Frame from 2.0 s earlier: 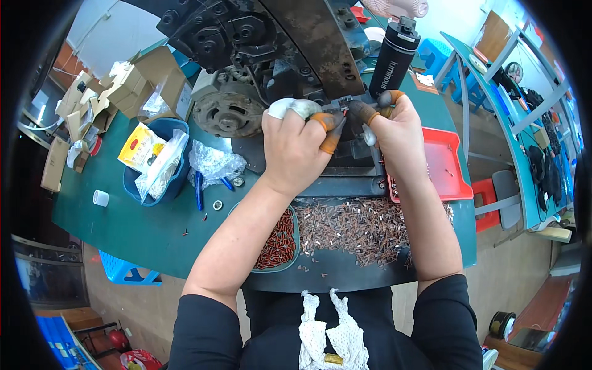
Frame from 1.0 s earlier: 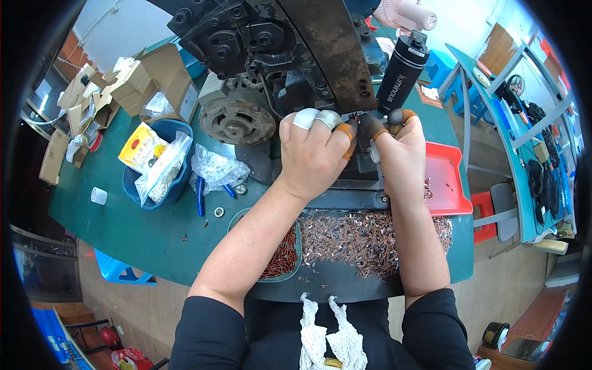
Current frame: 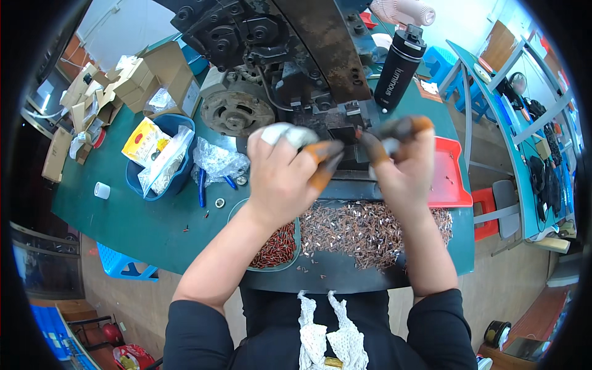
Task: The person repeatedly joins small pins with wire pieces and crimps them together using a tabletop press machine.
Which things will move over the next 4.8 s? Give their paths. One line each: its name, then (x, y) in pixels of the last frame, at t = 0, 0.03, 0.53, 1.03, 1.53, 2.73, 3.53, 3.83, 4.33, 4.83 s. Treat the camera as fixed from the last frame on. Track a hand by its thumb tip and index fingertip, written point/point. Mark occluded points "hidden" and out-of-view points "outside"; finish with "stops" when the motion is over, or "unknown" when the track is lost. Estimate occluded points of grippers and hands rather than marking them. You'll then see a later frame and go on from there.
small red pin: hidden hidden hidden hidden (324, 254) (343, 121) (352, 108) (352, 110) (349, 109) hidden
left hand: (324, 156)/(323, 145) (317, 172)/(316, 159) (278, 217)/(273, 210) (302, 253)/(299, 238) (323, 262)/(315, 252) (334, 135)/(331, 127) (341, 127)/(339, 123) (342, 127)/(337, 125) (329, 129)/(326, 120) (337, 124)/(334, 115)
right hand: (367, 138)/(393, 122) (377, 147)/(402, 133) (403, 208)/(409, 194) (308, 243)/(307, 244) (408, 280)/(412, 274) (362, 120)/(361, 121) (364, 113)/(365, 115) (360, 114)/(362, 113) (357, 116)/(367, 108) (356, 113)/(357, 109)

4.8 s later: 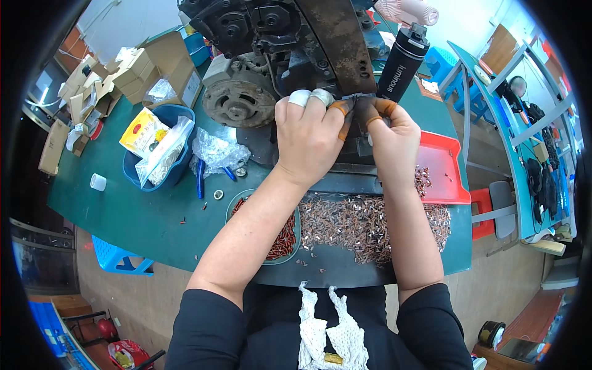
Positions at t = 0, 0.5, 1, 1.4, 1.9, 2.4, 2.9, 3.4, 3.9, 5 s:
small red pin: hidden hidden hidden hidden hidden (327, 266) (324, 265) (345, 189) (353, 104) (368, 119)
left hand: (341, 118)/(339, 109) (281, 220)/(274, 205) (279, 224)/(279, 217) (300, 236)/(303, 225) (315, 263)/(320, 250) (323, 271)/(319, 262) (323, 270)/(315, 260) (333, 196)/(332, 189) (342, 122)/(338, 118) (336, 143)/(334, 133)
right hand: (361, 108)/(361, 104) (420, 172)/(425, 157) (351, 222)/(348, 211) (309, 237)/(305, 238) (326, 260)/(325, 258) (394, 263)/(399, 258) (392, 269)/(397, 262) (397, 182)/(403, 180) (364, 107)/(363, 109) (378, 122)/(379, 123)

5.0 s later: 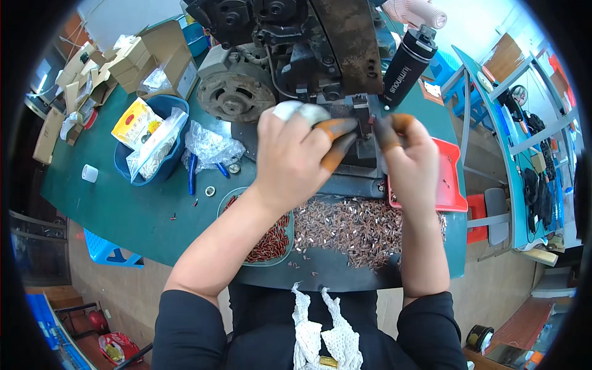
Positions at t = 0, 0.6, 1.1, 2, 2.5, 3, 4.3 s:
small red pin: hidden hidden (311, 234) (348, 261) (344, 176) (362, 103) (360, 103)
short copper wire piece: hidden hidden hidden (374, 269) (388, 198) (365, 101) hidden
left hand: (337, 143)/(336, 133) (274, 213)/(272, 206) (305, 242)/(306, 227) (341, 264)/(336, 254) (331, 189)/(330, 181) (348, 122)/(344, 118) (345, 121)/(335, 119)
right hand: (382, 124)/(383, 125) (383, 209)/(385, 201) (316, 238)/(312, 236) (376, 277)/(381, 272) (394, 204)/(404, 202) (370, 114)/(380, 104) (368, 112)/(370, 104)

